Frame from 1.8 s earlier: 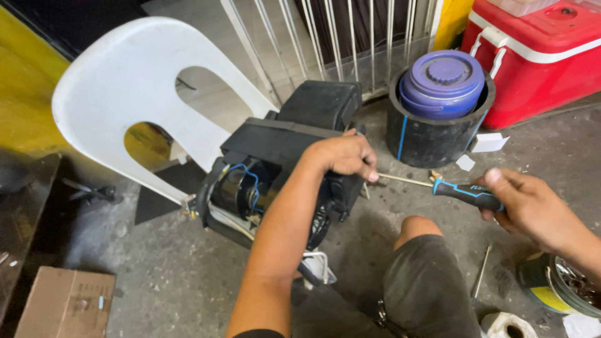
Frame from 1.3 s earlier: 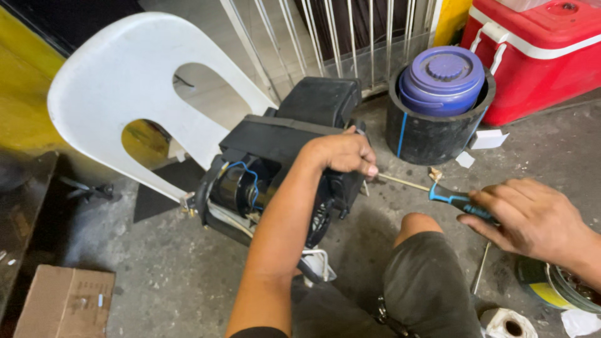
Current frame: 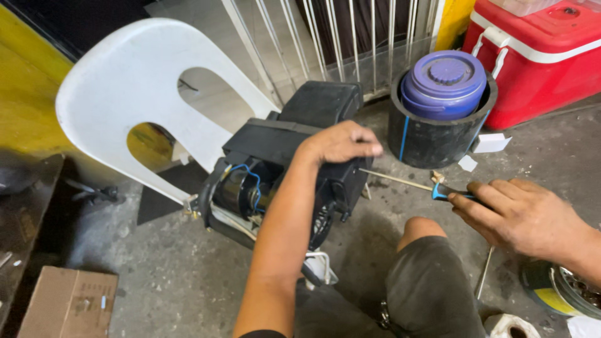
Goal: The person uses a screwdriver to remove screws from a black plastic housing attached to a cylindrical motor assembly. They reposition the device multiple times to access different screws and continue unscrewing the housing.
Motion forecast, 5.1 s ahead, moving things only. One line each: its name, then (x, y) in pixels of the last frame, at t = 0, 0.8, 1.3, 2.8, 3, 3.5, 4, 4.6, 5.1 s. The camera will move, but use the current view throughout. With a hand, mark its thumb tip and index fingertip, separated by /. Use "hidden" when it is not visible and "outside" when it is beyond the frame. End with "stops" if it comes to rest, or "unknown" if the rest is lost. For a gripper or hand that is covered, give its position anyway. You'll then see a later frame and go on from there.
blue and black screwdriver: (438, 192) (430, 208) (438, 185) (435, 187) (437, 186) (492, 231) (439, 237) (427, 234) (461, 251)
black plastic blower motor housing assembly: (284, 164) (283, 160) (283, 161) (276, 162) (277, 160) (298, 156) (310, 164) (312, 159) (307, 149)
left hand: (377, 152)/(377, 153) (359, 138)/(357, 128) (369, 139)/(372, 130) (348, 139)/(343, 128) (348, 137)/(344, 126) (346, 134)/(342, 124) (346, 136)/(341, 124) (351, 131)/(345, 118) (347, 111)/(340, 108)
right hand: (467, 218)/(450, 197) (459, 239)/(441, 214) (468, 205)/(455, 178) (450, 201)/(454, 187) (449, 200)/(447, 184) (476, 222)/(476, 231) (435, 240)/(440, 237) (424, 238)/(429, 241) (449, 248)/(452, 251)

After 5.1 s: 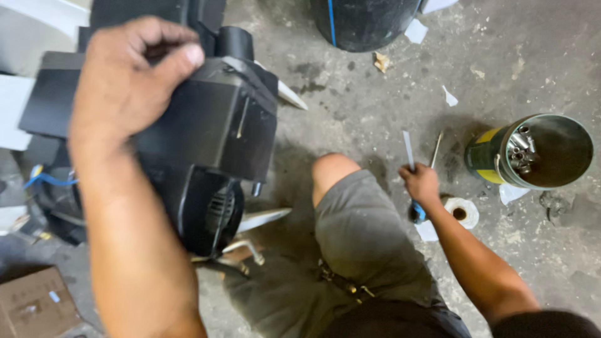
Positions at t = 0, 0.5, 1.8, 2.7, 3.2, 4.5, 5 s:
blue and black screwdriver: (413, 171) (408, 216) (203, 246) (287, 193) (226, 86) (404, 177) (356, 186)
black plastic blower motor housing assembly: (155, 131) (134, 144) (153, 157) (167, 201) (189, 191) (129, 156) (127, 159)
left hand: (195, 50)/(187, 41) (345, 247)/(344, 248) (47, 157)/(51, 173) (147, 310)/(164, 329) (287, 278)/(302, 277) (233, 125)/(253, 118) (231, 127)/(259, 122)
right hand: (401, 171)/(405, 171) (375, 214)/(374, 208) (185, 256)/(213, 173) (265, 221)/(280, 143) (203, 113)/(236, 81) (393, 166)/(387, 152) (342, 182)/(342, 151)

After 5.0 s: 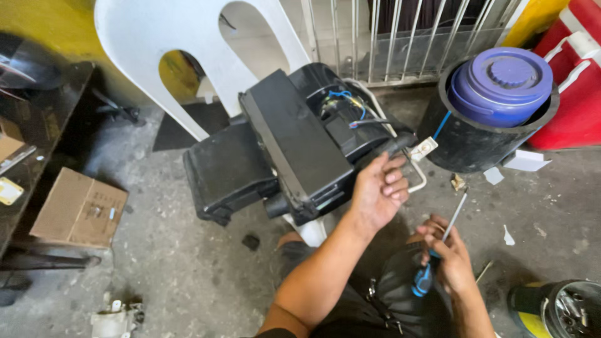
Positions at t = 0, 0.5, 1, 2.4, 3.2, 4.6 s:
blue and black screwdriver: (439, 248) (429, 220) (524, 197) (360, 163) (372, 171) (411, 261)
black plastic blower motor housing assembly: (297, 143) (303, 147) (303, 148) (304, 145) (304, 145) (319, 134)
left hand: (383, 154)/(403, 159) (315, 96)/(323, 93) (282, 96)/(288, 99) (298, 90)/(306, 98) (311, 95)/(318, 101) (310, 212)/(367, 153)
right hand: (430, 238)/(435, 215) (416, 213)/(426, 178) (522, 202)/(512, 200) (365, 189)/(372, 156) (376, 195)/(381, 165) (412, 288)/(421, 259)

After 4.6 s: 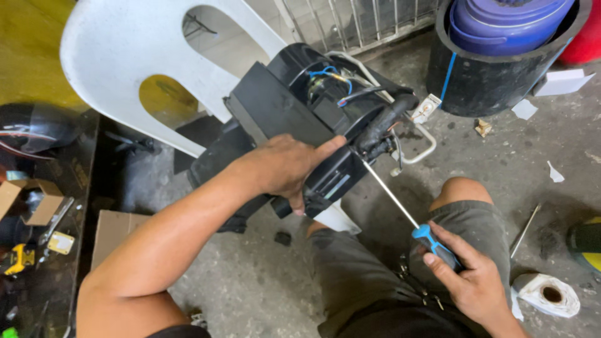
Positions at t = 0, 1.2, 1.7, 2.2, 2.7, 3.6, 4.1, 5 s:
blue and black screwdriver: (422, 232) (423, 237) (401, 250) (393, 260) (398, 255) (390, 264) (391, 260) (395, 258)
black plastic blower motor housing assembly: (296, 130) (290, 133) (292, 138) (291, 140) stops
left hand: (302, 211)/(343, 137) (289, 222)/(322, 148) (294, 216)/(312, 162) (299, 214)/(314, 161) (298, 213)/(313, 160) (300, 213)/(314, 160) (300, 213)/(312, 161) (328, 209)/(326, 189)
right hand: (429, 259)/(431, 226) (431, 265)/(434, 235) (413, 278)/(411, 243) (404, 286)/(404, 251) (430, 299)/(406, 257) (392, 288)/(410, 272) (396, 283)/(406, 259) (419, 295)/(423, 287)

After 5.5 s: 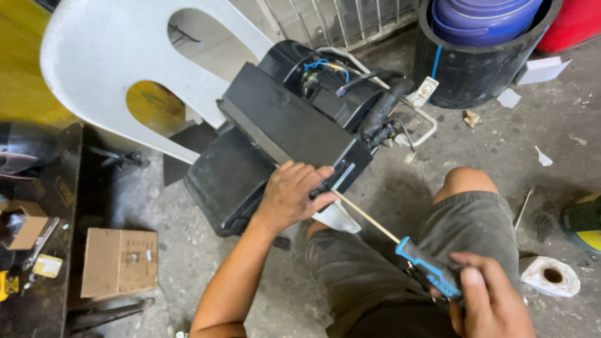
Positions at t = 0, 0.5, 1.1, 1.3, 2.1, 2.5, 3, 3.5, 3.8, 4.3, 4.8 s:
blue and black screwdriver: (405, 247) (398, 252) (400, 248) (400, 254) (395, 254) (398, 252) (398, 273) (396, 269) (401, 262) (406, 261) (407, 261)
left hand: (336, 198)/(328, 173) (337, 202)/(328, 170) (336, 201)/(323, 172) (336, 201)/(325, 173) (336, 200)/(324, 171) (343, 167)/(341, 129) (367, 149)/(351, 140) stops
right hand: (449, 287)/(460, 257) (423, 300)/(429, 261) (423, 288)/(427, 257) (424, 294)/(425, 266) (425, 303)/(419, 285) (422, 293)/(427, 271) (435, 313)/(429, 294) (423, 310)/(427, 296) (431, 291)/(436, 272) (445, 281)/(452, 273) (439, 321)/(451, 303)

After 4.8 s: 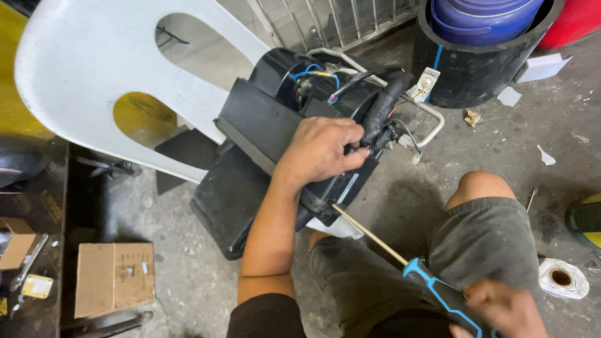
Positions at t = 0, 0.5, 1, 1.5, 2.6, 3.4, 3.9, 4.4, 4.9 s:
blue and black screwdriver: (413, 269) (412, 266) (405, 272) (407, 270) (415, 267) (426, 260) (426, 263) (428, 254) (422, 265)
right hand: (450, 331)/(460, 311) (466, 300)/(463, 285) (436, 304)/(436, 283) (436, 301)/(433, 275) (444, 313)/(449, 281) (456, 290)/(447, 260) (459, 291)/(454, 269) (452, 284)/(454, 266) (449, 288)/(447, 263)

